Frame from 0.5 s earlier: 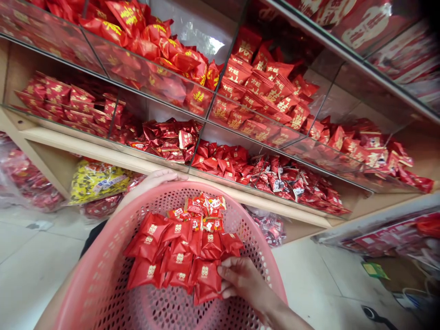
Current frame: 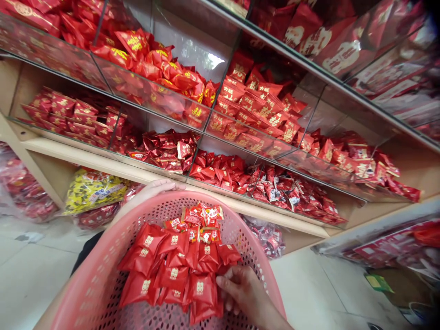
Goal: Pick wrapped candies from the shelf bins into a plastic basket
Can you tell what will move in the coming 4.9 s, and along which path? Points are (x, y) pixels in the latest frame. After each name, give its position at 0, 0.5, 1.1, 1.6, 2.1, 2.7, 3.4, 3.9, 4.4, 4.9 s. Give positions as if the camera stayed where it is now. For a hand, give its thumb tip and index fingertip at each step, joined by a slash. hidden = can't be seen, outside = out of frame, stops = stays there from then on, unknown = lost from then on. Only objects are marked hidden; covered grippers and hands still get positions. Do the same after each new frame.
pink perforated plastic basket: (168, 275) (172, 257) (175, 248) (175, 250) stops
small red candy packet with gold emblem: hidden hidden hidden (217, 170) (179, 189) (183, 192) (184, 193) (188, 188) (183, 199) (180, 203)
left hand: (175, 184)/(178, 185) (176, 186)/(181, 186) (177, 185)/(180, 187) (174, 186)/(178, 188) (172, 190)/(176, 190) (176, 190)/(175, 195) (177, 191)/(174, 197) (176, 192)/(173, 195) (176, 190)/(178, 191) (175, 192)/(171, 195)
right hand: (216, 274)/(225, 290) (232, 181)/(229, 182) (223, 180)/(217, 168) (217, 176)/(216, 164) (184, 196)/(184, 188) (193, 201)/(197, 199) (196, 200)/(197, 209) (199, 196)/(199, 205) (196, 205)/(196, 214) (194, 196)/(192, 203)

